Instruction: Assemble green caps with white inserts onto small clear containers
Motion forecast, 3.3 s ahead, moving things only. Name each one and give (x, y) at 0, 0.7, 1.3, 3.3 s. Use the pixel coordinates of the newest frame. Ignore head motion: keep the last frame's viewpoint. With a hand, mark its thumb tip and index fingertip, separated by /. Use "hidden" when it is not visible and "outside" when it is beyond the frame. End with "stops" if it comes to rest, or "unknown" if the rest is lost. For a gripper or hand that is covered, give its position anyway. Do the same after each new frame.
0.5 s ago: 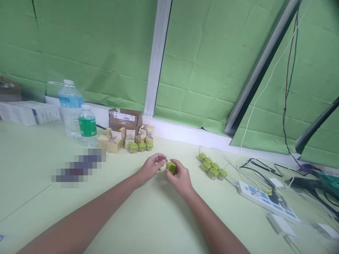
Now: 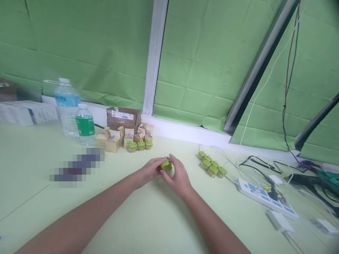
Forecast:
green cap: (166, 165) (159, 163) (163, 165) (162, 161)
left hand: (167, 158)/(170, 163) (161, 155)/(161, 161) (165, 165)/(165, 166) (163, 160)/(165, 161)
right hand: (163, 172)/(169, 155) (168, 167)/(170, 160) (166, 167)/(167, 164) (182, 155)/(182, 149)

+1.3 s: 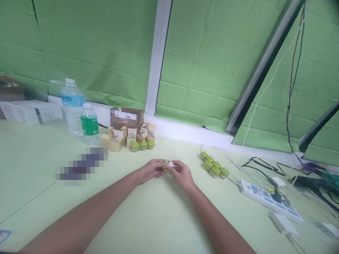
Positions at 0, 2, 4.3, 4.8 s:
green cap: (165, 165) (164, 161) (157, 159) (162, 158)
small white insert: (171, 164) (168, 162) (161, 159) (166, 159)
left hand: (168, 164)/(168, 166) (166, 160)/(168, 161) (158, 155)/(162, 158) (161, 154)/(165, 158)
right hand: (169, 167)/(169, 164) (185, 155)/(185, 149) unknown

